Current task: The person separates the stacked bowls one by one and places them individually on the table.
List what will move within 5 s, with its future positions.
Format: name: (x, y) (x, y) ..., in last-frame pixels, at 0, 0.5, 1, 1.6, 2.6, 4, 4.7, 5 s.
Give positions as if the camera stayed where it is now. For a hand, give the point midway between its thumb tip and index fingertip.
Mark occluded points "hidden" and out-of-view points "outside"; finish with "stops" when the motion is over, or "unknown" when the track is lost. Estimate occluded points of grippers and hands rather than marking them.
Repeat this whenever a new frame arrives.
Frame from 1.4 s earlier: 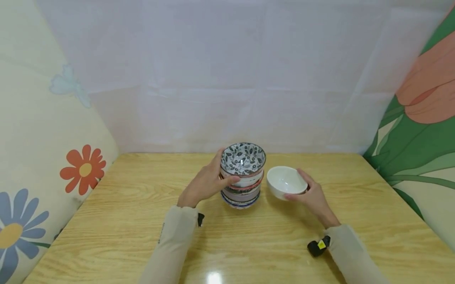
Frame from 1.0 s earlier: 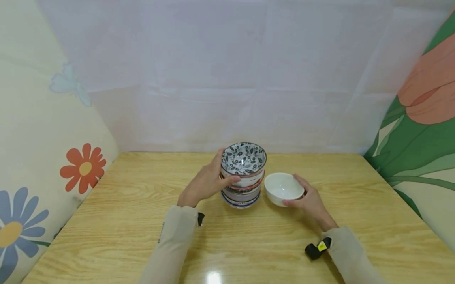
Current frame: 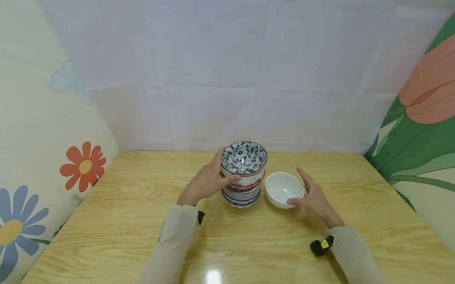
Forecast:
black leaf-patterned bowl: (245, 158) (245, 158) (245, 158) (245, 158) (245, 155) (283, 149) (307, 159) (318, 164)
right hand: (284, 184) (275, 165) (259, 157) (244, 157) (243, 153) (283, 148) (307, 158) (318, 163)

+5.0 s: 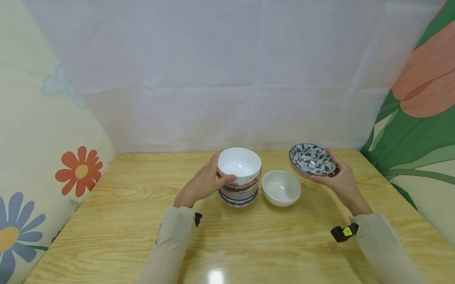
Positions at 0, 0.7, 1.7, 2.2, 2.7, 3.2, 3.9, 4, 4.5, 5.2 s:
black leaf-patterned bowl: (312, 161) (321, 175) (321, 184) stops
right hand: (312, 161) (321, 174) (320, 183) (321, 184) (323, 187) (323, 189) (324, 179) (323, 177) (313, 172) (291, 167)

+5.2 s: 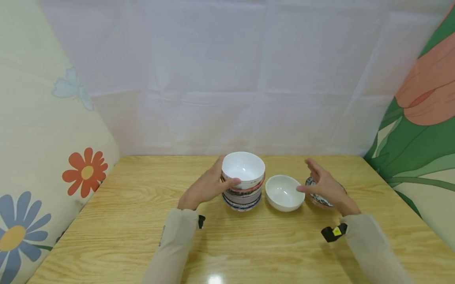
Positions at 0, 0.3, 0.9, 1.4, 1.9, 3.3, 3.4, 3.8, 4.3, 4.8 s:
white bowl with small flower print: (243, 170) (243, 170) (243, 170) (243, 170) (243, 170) (249, 161) (250, 160) (260, 156) (275, 155) (293, 157)
right hand: (295, 172) (284, 171) (259, 167) (241, 169) (242, 168) (247, 161) (249, 160) (259, 158) (274, 156) (291, 158)

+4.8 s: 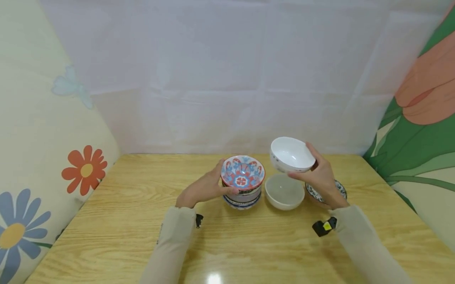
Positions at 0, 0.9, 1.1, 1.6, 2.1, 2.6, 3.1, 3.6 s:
white bowl with small flower print: (292, 155) (329, 163) (333, 164) (349, 167) (357, 171) (363, 178) (364, 183) (365, 187)
right hand: (291, 156) (328, 164) (331, 165) (349, 169) (358, 173) (363, 180) (364, 183) (366, 186)

